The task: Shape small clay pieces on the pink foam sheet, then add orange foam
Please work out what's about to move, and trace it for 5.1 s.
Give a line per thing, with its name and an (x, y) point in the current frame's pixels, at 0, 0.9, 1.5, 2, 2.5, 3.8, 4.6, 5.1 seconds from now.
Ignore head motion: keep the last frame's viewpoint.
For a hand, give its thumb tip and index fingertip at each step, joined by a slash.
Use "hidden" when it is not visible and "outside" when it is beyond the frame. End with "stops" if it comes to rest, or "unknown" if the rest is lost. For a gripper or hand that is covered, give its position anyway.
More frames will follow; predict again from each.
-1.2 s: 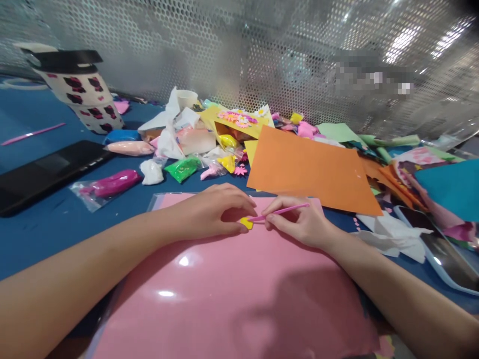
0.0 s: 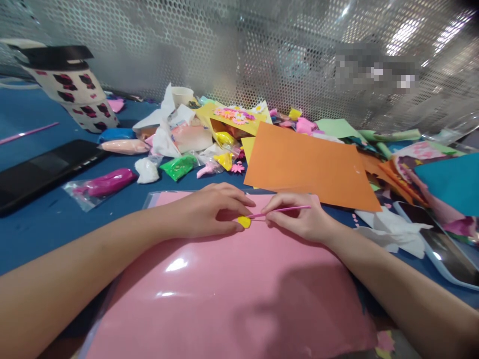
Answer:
left hand: (244, 225)/(254, 219) (246, 227)/(252, 219) (246, 229)/(245, 216) stops

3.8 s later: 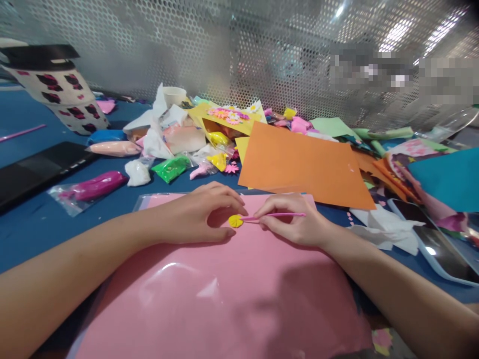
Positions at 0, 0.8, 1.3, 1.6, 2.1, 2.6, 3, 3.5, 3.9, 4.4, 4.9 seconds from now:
pink plastic sculpting tool: (272, 215) (271, 218) (272, 216) (270, 217) (268, 220) (267, 223) (279, 215) (256, 233) (268, 229) (284, 202) (280, 202)
tiny yellow clay bit: hidden hidden hidden hidden hidden hidden hidden hidden (241, 221) (251, 212) (250, 213)
left hand: (233, 230)/(245, 216) (231, 227)/(240, 220) (232, 227)/(242, 217) (233, 227)/(243, 217) (238, 227)/(245, 217) (234, 225)/(241, 221) (226, 224)/(245, 216) (230, 223)/(237, 217) (229, 223)/(237, 218) (247, 218)/(249, 211) (245, 210)/(248, 211)
right hand: (262, 219)/(254, 221) (258, 221)/(251, 226) (259, 218)/(252, 222) (257, 220)/(248, 222) (256, 222)/(248, 225) (257, 225)/(247, 226) (271, 215)/(256, 223) (239, 227)/(247, 229) (252, 220)/(250, 226) (250, 209)/(253, 220) (252, 207)/(258, 222)

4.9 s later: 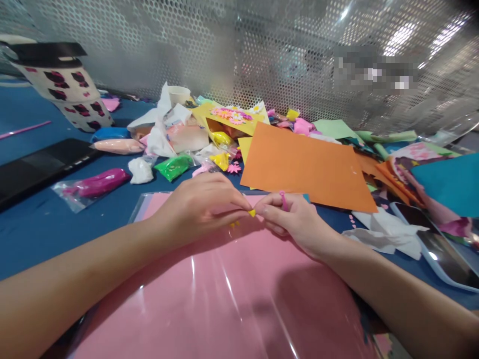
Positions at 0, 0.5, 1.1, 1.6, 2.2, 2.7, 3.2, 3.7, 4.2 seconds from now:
pink plastic sculpting tool: (284, 202) (284, 209) (280, 227) (272, 222) (270, 223) (269, 225) (267, 223) (273, 230) (272, 223)
flat yellow clay piece: (234, 224) (234, 224) (234, 224) (233, 214) (228, 216) stops
tiny yellow clay bit: (252, 213) (251, 212) (246, 222) stops
green clay packet: (174, 167) (174, 167) (174, 167) (174, 167) (186, 165) (177, 162) (187, 162) stops
white clay packet: (141, 171) (141, 171) (141, 171) (141, 171) hidden hidden hidden (239, 213) (195, 167)
left hand: (248, 209)/(251, 211) (245, 206)/(248, 210) (238, 214)/(244, 211) (234, 213)/(233, 204) (203, 165)/(195, 166) (187, 163)/(181, 149) unknown
right hand: (255, 207)/(261, 222) (253, 216)/(250, 211) (264, 219)/(254, 222) (254, 223)/(247, 219) (258, 221)/(247, 221) (258, 224)/(246, 223) (260, 223)/(246, 223) (260, 226)/(237, 228) (259, 223)/(241, 218)

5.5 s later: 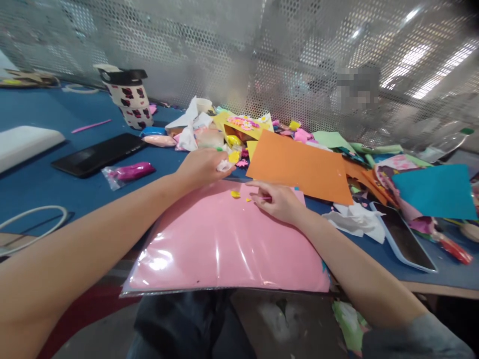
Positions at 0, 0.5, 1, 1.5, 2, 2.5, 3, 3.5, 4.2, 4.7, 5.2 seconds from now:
pink plastic sculpting tool: (266, 197) (267, 196) (270, 193) (274, 191) (278, 188) (279, 188) (288, 178) (287, 187) (274, 194) (270, 192) (270, 192)
white clay packet: (224, 166) (236, 182) (251, 189) (225, 165) hidden hidden hidden (218, 167) stops
small white clay piece: hidden hidden hidden (267, 176) (260, 179) (252, 183) (245, 186) (244, 198) (245, 206) hidden hidden
left hand: (232, 167)/(223, 166) (240, 183)/(234, 182) (246, 181)/(258, 161) (231, 165)/(224, 162) (246, 185)/(252, 173) (254, 187)/(251, 189) (251, 185)/(247, 189) (252, 202)/(248, 205) (248, 208)/(249, 211) (246, 209)/(245, 214) (246, 208)/(245, 215)
right hand: (255, 199)/(245, 186) (253, 192)/(238, 184) (248, 191)/(247, 192) (266, 176)/(262, 185) (256, 191)/(252, 194) (252, 193)/(246, 190) (267, 173)/(262, 182) (283, 168)/(268, 191) (260, 206)/(258, 203) (258, 201)/(260, 204) (257, 200)/(257, 204)

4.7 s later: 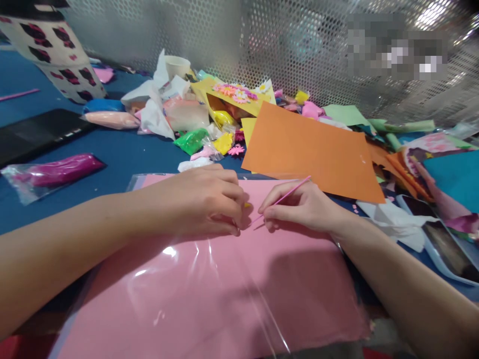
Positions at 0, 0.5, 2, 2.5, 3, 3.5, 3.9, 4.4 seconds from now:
pink plastic sculpting tool: (281, 199) (280, 199) (272, 206) (294, 179) (291, 180) (279, 194) (275, 218) (278, 233)
left hand: (243, 223)/(241, 230) (242, 225)/(242, 233) (233, 216)/(240, 222) (240, 219)/(260, 179) (243, 215)/(260, 174) (243, 201)/(259, 171) (237, 207)/(262, 186) (235, 207)/(260, 193)
right hand: (262, 216)/(264, 218) (260, 213)/(260, 217) (256, 217)/(249, 221) (276, 185)/(268, 190) (272, 186)/(264, 190) (263, 204)/(257, 208) (254, 226)/(249, 226) (264, 231)/(261, 236)

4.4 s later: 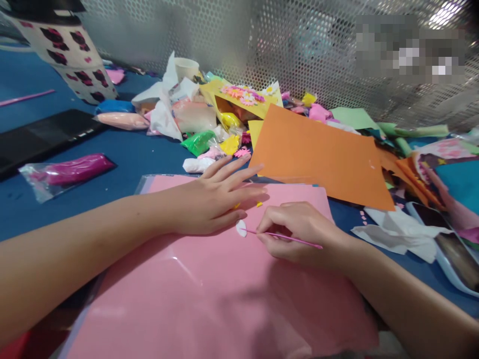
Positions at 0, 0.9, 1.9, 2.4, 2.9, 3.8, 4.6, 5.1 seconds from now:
pink plastic sculpting tool: (284, 238) (280, 221) (276, 214) (282, 213) (281, 215) (292, 198) (298, 184) (298, 185)
small white clay piece: (241, 228) (241, 228) (241, 228) (241, 228) (241, 228) (239, 224) (246, 202) hidden
left hand: (242, 210)/(266, 197) (240, 210)/(263, 194) (241, 209)/(263, 192) (243, 211)/(262, 196) (242, 210)/(263, 194) (247, 228)/(252, 232) (249, 207)/(253, 211) (252, 204)/(259, 210)
right hand: (270, 235)/(267, 241) (259, 227)/(256, 230) (257, 223)/(255, 227) (263, 220)/(261, 225) (262, 224)/(258, 228) (271, 205)/(274, 207) (281, 187)/(278, 187) (279, 188)/(277, 188)

